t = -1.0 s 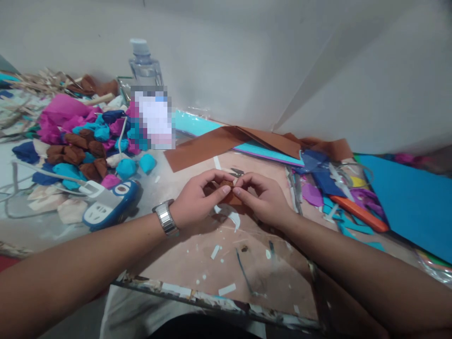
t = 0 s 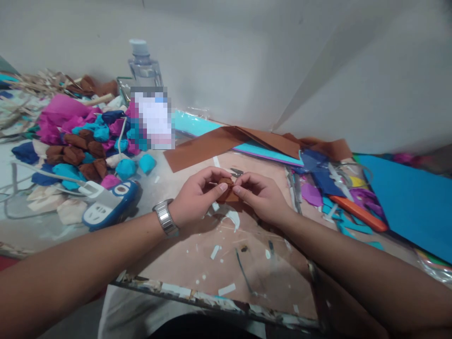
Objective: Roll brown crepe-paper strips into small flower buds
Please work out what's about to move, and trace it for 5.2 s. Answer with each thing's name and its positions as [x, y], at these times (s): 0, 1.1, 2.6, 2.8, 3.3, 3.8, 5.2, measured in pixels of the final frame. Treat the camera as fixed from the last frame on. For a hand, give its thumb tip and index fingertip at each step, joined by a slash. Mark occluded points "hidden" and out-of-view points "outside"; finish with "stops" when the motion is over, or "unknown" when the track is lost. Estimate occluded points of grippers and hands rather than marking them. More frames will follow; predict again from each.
small brown crepe-paper bud: [228, 191] [228, 190] [228, 178] [232, 176] [231, 176] [227, 186] [231, 188]
left hand: [232, 184]/[231, 179] [229, 184]/[232, 181] [231, 185]/[217, 176] [229, 181]/[212, 186] [230, 184]/[222, 191] [230, 194]/[236, 179] [230, 188]/[229, 186]
right hand: [231, 187]/[235, 191] [231, 190]/[233, 185] [236, 184]/[236, 173] [238, 183]/[239, 172] [238, 183]/[238, 173] [233, 188]/[227, 178] [234, 187]/[231, 182]

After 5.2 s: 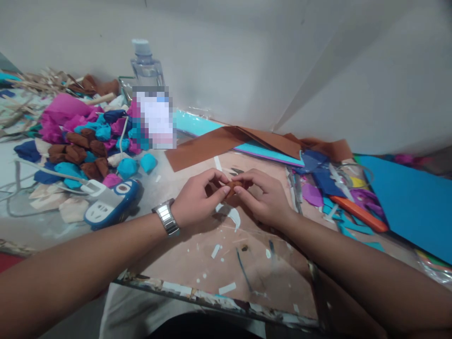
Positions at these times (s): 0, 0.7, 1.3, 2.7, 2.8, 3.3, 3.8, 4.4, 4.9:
left hand: [231, 187]/[230, 185] [236, 192]/[233, 194] [234, 195]/[227, 203] [231, 180]/[224, 198] [231, 181]/[224, 198] [233, 184]/[224, 202] [233, 188]/[224, 202] [232, 191]/[225, 199] [222, 172]/[224, 199]
right hand: [235, 187]/[232, 182] [232, 190]/[231, 174] [230, 191]/[228, 190] [241, 180]/[239, 177] [239, 188]/[232, 180] [233, 191]/[228, 190] [232, 188]/[233, 190] [230, 193]/[229, 193] [232, 193]/[234, 193]

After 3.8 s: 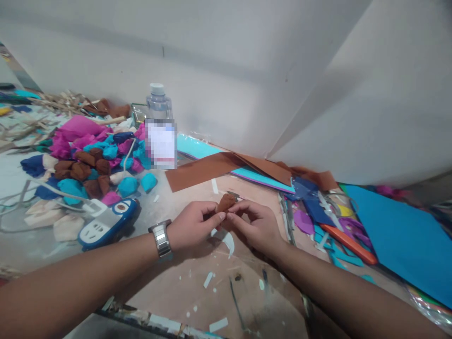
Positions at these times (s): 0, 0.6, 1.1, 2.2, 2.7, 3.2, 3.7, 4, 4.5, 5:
small brown crepe-paper bud: [226, 204] [226, 204] [226, 207] [223, 209] [224, 216] [229, 215] [225, 216] [224, 214] [226, 214] [226, 211]
left hand: [229, 213]/[220, 226] [228, 216]/[220, 223] [219, 198]/[219, 223] [226, 217]/[227, 202] [222, 203]/[221, 207] [226, 206]/[224, 208] [229, 210]/[226, 212] [230, 211]/[227, 213] [231, 212]/[228, 214] [231, 216]/[230, 210]
right hand: [228, 213]/[229, 214] [226, 218]/[225, 218] [228, 218]/[229, 218] [224, 220]/[229, 222] [228, 219]/[232, 224] [229, 217]/[230, 215] [223, 222]/[224, 223] [224, 220]/[227, 220] [226, 216]/[229, 218] [229, 212]/[230, 212]

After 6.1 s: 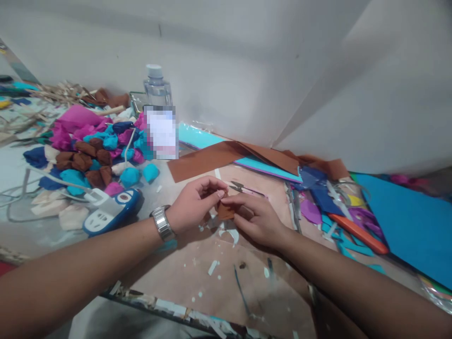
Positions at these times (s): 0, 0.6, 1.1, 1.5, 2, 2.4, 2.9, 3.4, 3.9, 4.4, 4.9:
small brown crepe-paper bud: [226, 208] [226, 200] [229, 197] [232, 198] [232, 200] [230, 201] [228, 199] [229, 199] [231, 203] [233, 205] [228, 201]
left hand: [228, 191]/[226, 190] [224, 192]/[222, 190] [228, 200]/[221, 196] [228, 203]/[222, 198] [228, 200]/[224, 197] [225, 192]/[221, 190] [226, 192]/[221, 192] [230, 199]/[221, 197] [232, 206]/[222, 200] [233, 204]/[221, 201] [233, 199]/[219, 198]
right hand: [235, 212]/[221, 202] [228, 208]/[227, 206] [233, 200]/[234, 201] [232, 201]/[238, 192] [230, 205]/[236, 192] [227, 212]/[232, 198] [227, 210]/[223, 207] [229, 205]/[231, 195] [224, 215]/[228, 195] [225, 217]/[233, 199] [229, 206]/[228, 207]

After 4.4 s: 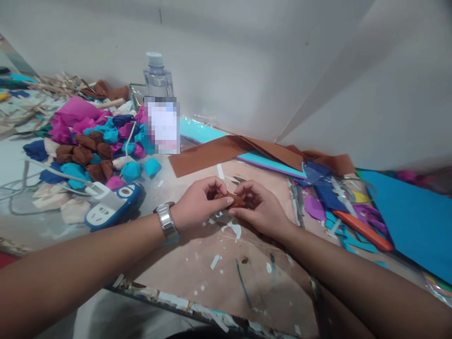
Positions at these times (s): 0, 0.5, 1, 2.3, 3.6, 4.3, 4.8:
small brown crepe-paper bud: [237, 201] [232, 196] [230, 195] [234, 198] [230, 195] [234, 191] [234, 196]
left hand: [236, 200]/[224, 196] [236, 195]/[222, 193] [236, 193]/[222, 192] [235, 199]/[224, 195] [232, 203]/[231, 187] [237, 197]/[229, 204] [233, 193]/[225, 204]
right hand: [228, 212]/[236, 195] [232, 202]/[231, 202] [231, 205]/[230, 204] [229, 207]/[240, 201] [228, 204]/[234, 200] [233, 199]/[236, 199] [239, 195]/[245, 182]

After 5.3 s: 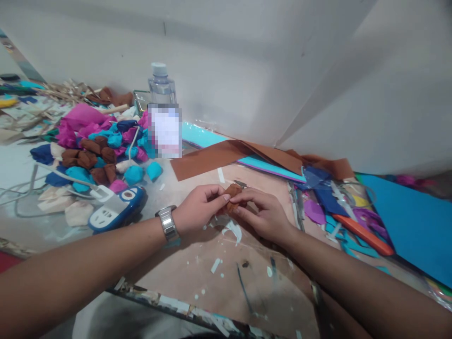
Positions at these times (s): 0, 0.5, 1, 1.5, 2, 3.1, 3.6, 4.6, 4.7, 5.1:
small brown crepe-paper bud: [232, 196] [233, 194] [236, 197] [235, 192] [235, 193] [239, 198] [240, 202] [236, 205] stops
left hand: [235, 195]/[224, 207] [237, 202]/[229, 206] [235, 206]/[227, 210] [235, 198]/[227, 207] [237, 202]/[232, 212] [238, 207]/[230, 214] [234, 207]/[225, 215] [237, 203]/[233, 205] stops
right hand: [233, 207]/[230, 203] [233, 205]/[237, 205] [234, 207]/[238, 183] [235, 206]/[232, 204] [236, 204]/[239, 205] [236, 204]/[240, 184] [232, 208]/[235, 201] [235, 203]/[237, 202] [235, 203]/[238, 202] [234, 202]/[234, 200]

